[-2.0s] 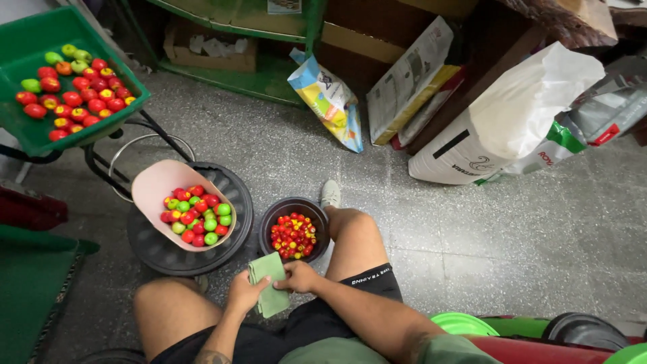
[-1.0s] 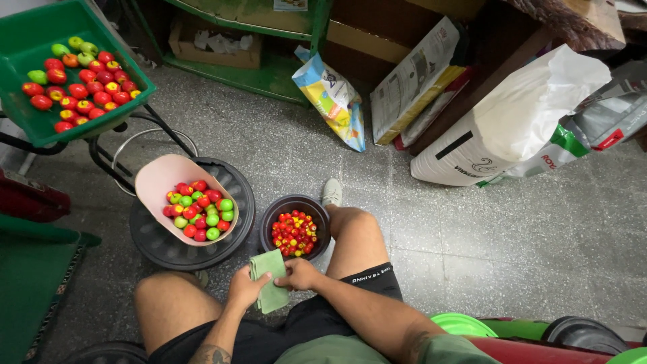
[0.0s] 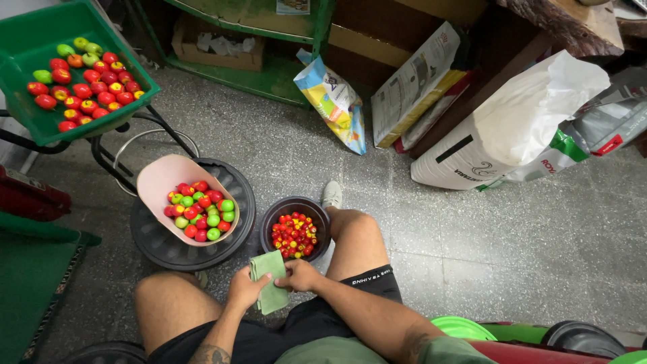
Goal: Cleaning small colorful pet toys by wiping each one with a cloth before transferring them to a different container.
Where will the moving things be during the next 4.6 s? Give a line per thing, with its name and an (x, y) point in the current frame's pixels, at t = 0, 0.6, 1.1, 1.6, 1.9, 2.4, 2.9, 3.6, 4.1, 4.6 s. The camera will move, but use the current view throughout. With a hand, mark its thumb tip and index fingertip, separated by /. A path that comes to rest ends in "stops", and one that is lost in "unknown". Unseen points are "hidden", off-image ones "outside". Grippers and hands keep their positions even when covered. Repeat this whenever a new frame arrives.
left hand: (269, 275)/(263, 274) (270, 274)/(263, 273) (269, 274)/(263, 274) (269, 274)/(262, 273) (269, 273)/(263, 272) (266, 269)/(261, 259) (274, 275)/(268, 263) (269, 273)/(265, 272) stops
right hand: (275, 282)/(280, 281) (274, 282)/(282, 282) (275, 282)/(280, 281) (275, 281)/(280, 280) (274, 282)/(281, 281) (275, 280)/(280, 280) (274, 277)/(281, 279) (274, 276)/(279, 277) (279, 264)/(286, 267) (282, 255)/(285, 251)

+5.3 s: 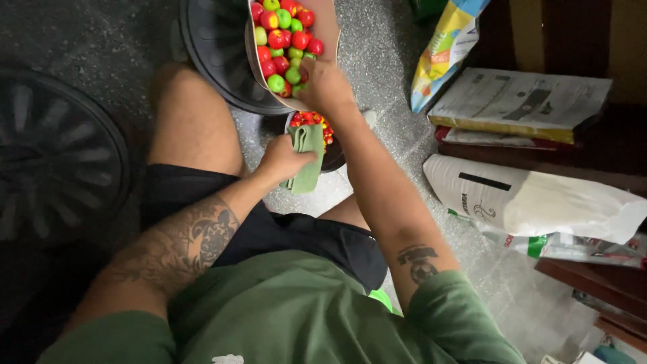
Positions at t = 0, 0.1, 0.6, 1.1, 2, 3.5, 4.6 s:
light green cloth: (305, 158) (306, 158) (311, 157) (292, 177) (297, 176) (314, 175) (311, 173)
small green toy fruit: (308, 61) (309, 61) (360, 156) (342, 125) (294, 45) stops
small red toy fruit: (267, 69) (267, 69) (267, 69) (267, 69) (258, 76) (337, 179) (331, 171)
left hand: (316, 157)/(305, 156) (317, 156)/(304, 156) (318, 148)/(309, 145) (302, 171)/(284, 159) (307, 159)/(293, 153) (318, 168)/(323, 154) (320, 162)/(320, 150)
right hand: (310, 91)/(307, 79) (314, 87)/(310, 78) (361, 160)/(372, 149) (343, 135)/(353, 123) (257, 90)/(251, 66) (339, 192)/(350, 177) (330, 181)/(335, 175)

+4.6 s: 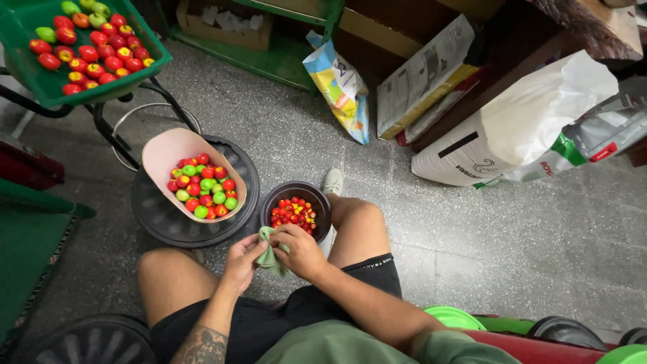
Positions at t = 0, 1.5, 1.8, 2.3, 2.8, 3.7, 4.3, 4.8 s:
small red toy fruit: (275, 241) (283, 242) (279, 243) (279, 242) (276, 241) (280, 248) (283, 241) (288, 232)
right hand: (273, 248)/(271, 242) (279, 249)/(279, 236) (276, 256)/(275, 240) (275, 250)/(277, 236) (275, 249)/(272, 233) (277, 257)/(275, 238) (283, 249)/(278, 230) (283, 244)/(283, 225)

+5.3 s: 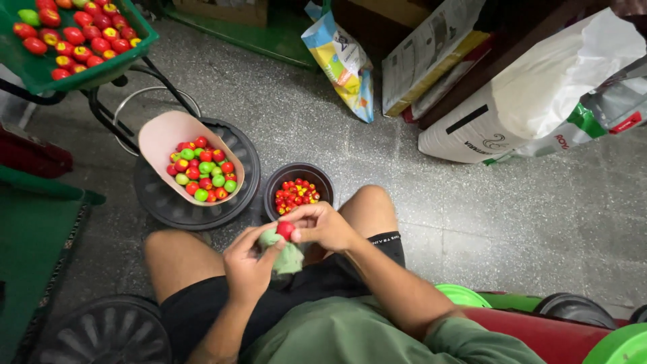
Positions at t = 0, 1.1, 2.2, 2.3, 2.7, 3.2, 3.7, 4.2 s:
light green cloth: (283, 254) (278, 282) (270, 231) (270, 236) (271, 247) (285, 245) (276, 240) (271, 243)
small red toy fruit: (285, 231) hidden hidden hidden (282, 233) (286, 234) (286, 240) (286, 246)
left hand: (284, 238)/(277, 224) (278, 271)/(273, 275) (273, 233)/(267, 226) (276, 234)/(267, 228) (275, 237)/(266, 237) (275, 237)/(279, 222) (286, 250)/(265, 230) (274, 244)/(265, 231)
right hand: (293, 238)/(283, 221) (301, 276)/(284, 259) (278, 240)/(277, 219) (280, 240)/(277, 217) (290, 240)/(279, 223) (293, 241)/(283, 225) (298, 231)/(287, 218) (283, 250)/(275, 233)

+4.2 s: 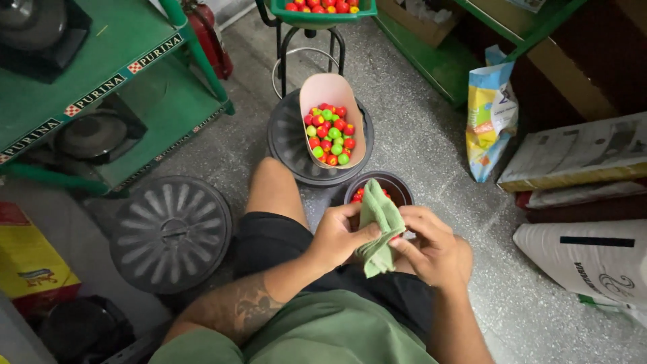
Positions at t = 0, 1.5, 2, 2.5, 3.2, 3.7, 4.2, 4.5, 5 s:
light green cloth: (379, 226) (397, 234) (361, 225) (357, 220) (340, 216) (347, 203) (351, 204) (344, 207) (340, 210)
small red toy fruit: (396, 238) (405, 230) (406, 232) (397, 222) (396, 225) hidden hidden hidden hidden
left hand: (383, 229)/(379, 214) (387, 228)/(397, 227) (350, 229)/(355, 219) (350, 227)/(350, 209) (338, 197)/(341, 201) (336, 178)/(347, 188) (344, 182)/(350, 189) (353, 205)/(344, 197) (347, 201)/(341, 199)
right hand: (391, 239)/(394, 221) (406, 238)/(404, 223) (404, 237)/(406, 226) (398, 230)/(400, 211) (388, 222)/(395, 219) (374, 240)/(374, 234) (378, 210)/(378, 206) (360, 145)/(360, 140) (311, 152)/(307, 140)

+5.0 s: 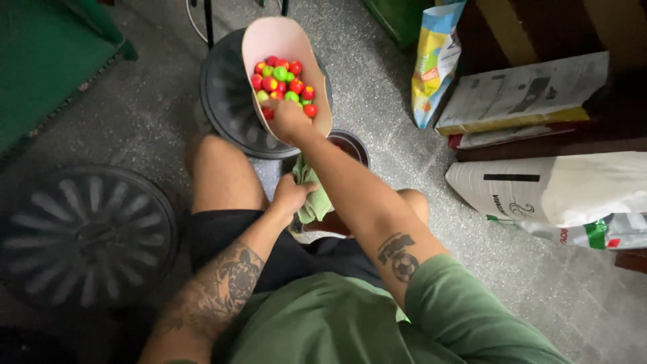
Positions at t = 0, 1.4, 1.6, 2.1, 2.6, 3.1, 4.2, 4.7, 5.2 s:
light green cloth: (311, 192) (315, 217) (330, 218) (343, 226) (331, 227) (353, 236) (286, 199) (302, 208) (321, 219)
small red and yellow toy fruit: (268, 112) (380, 239) (390, 236) (419, 250) (416, 253) (435, 267) (425, 266) (424, 262) (439, 250)
left hand: (319, 182)/(310, 178) (324, 211)/(325, 185) (323, 207)/(319, 191) (342, 226)/(333, 186) (330, 219)/(321, 196) (345, 234)/(353, 222) (282, 201)/(267, 181) unknown
right hand: (266, 124)/(258, 108) (387, 227)/(379, 224) (389, 249)/(387, 222) (423, 265)/(411, 241) (414, 271)/(409, 262) (433, 289)/(429, 274) (416, 282)/(416, 255) (416, 272)/(422, 252) (433, 265)/(438, 241)

